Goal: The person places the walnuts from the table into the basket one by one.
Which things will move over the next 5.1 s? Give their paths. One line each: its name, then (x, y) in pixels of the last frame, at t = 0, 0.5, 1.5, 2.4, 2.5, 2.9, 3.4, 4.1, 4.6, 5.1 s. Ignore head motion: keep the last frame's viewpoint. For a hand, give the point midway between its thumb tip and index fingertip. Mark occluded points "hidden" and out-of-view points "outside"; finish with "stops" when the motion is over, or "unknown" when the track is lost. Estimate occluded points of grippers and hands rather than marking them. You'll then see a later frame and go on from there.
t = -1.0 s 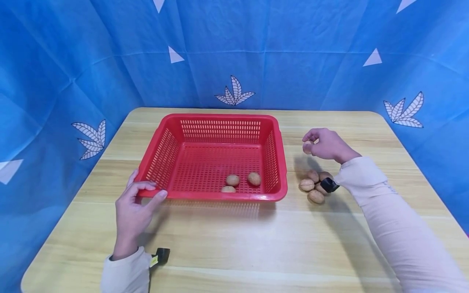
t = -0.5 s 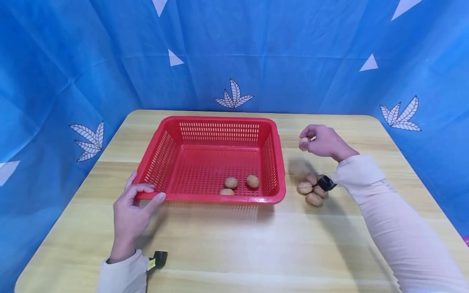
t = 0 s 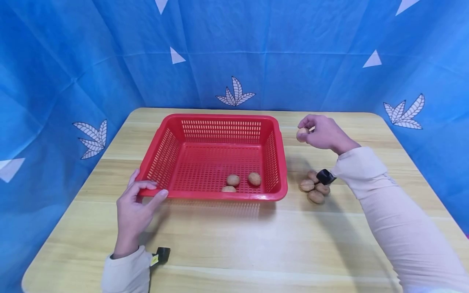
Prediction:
brown walnut: (302, 134) (292, 132) (275, 134) (258, 136) (255, 140) (198, 189) stops
right hand: (296, 133) (285, 130) (270, 132) (252, 135) (252, 134) (261, 132) (289, 135) (315, 160) (319, 168) (319, 175)

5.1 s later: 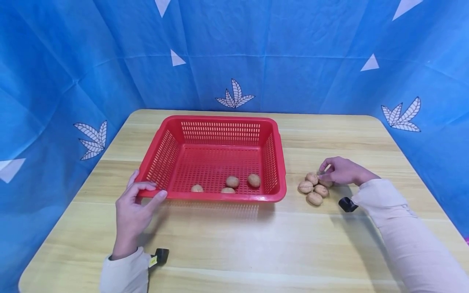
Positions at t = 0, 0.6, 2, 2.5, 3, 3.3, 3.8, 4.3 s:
brown walnut: (325, 180) (327, 174) (320, 152) (313, 145) (306, 140) (300, 137) (285, 137) (269, 138)
right hand: (317, 176) (319, 169) (313, 150) (306, 143) (299, 137) (292, 135) (278, 134) (261, 136)

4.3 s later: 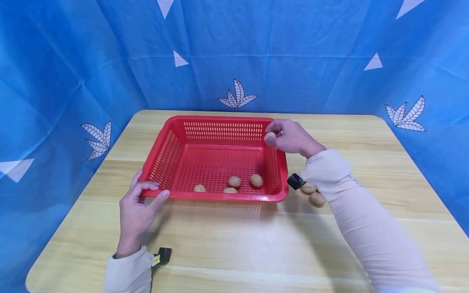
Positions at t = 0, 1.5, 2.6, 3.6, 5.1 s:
brown walnut: (270, 138) (180, 189) stops
brown walnut: hidden hidden (314, 179) (314, 167) (297, 136)
right hand: (263, 136) (261, 135) (307, 169) (309, 165) (291, 135)

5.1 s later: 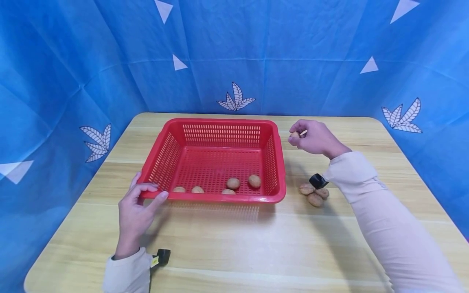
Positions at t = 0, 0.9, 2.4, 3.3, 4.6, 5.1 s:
brown walnut: (295, 138) (271, 138) (244, 178) stops
brown walnut: (306, 189) (306, 189) (306, 189) (304, 188) (305, 152) (299, 144)
right hand: (288, 137) (264, 136) (287, 143) (297, 188) (298, 152) (294, 143)

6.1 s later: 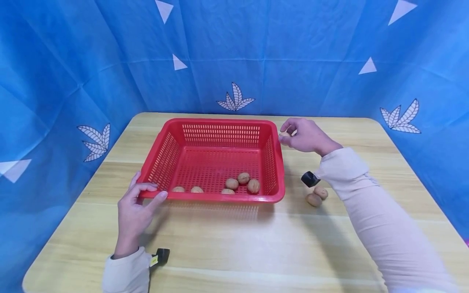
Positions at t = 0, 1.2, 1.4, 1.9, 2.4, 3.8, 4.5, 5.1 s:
brown walnut: (284, 138) (254, 138) (249, 139) (246, 142) (255, 162) stops
brown walnut: (321, 193) hidden hidden hidden hidden (320, 192) (324, 182) (318, 161)
right hand: (278, 137) (247, 139) (242, 140) (240, 140) (247, 139) (313, 183) (316, 180) (310, 159)

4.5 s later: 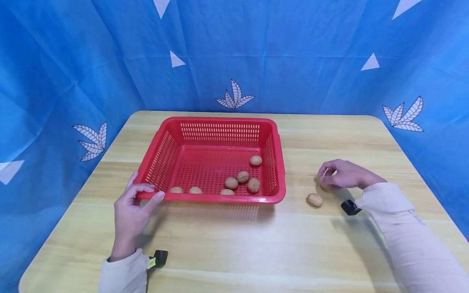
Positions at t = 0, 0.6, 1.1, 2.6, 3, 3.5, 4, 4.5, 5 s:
brown walnut: (325, 181) (320, 160) (314, 147) (275, 136) (263, 137) (251, 140) (196, 183) stops
right hand: (317, 179) (311, 158) (306, 145) (268, 134) (255, 135) (245, 136) (254, 137) (289, 147) (304, 173)

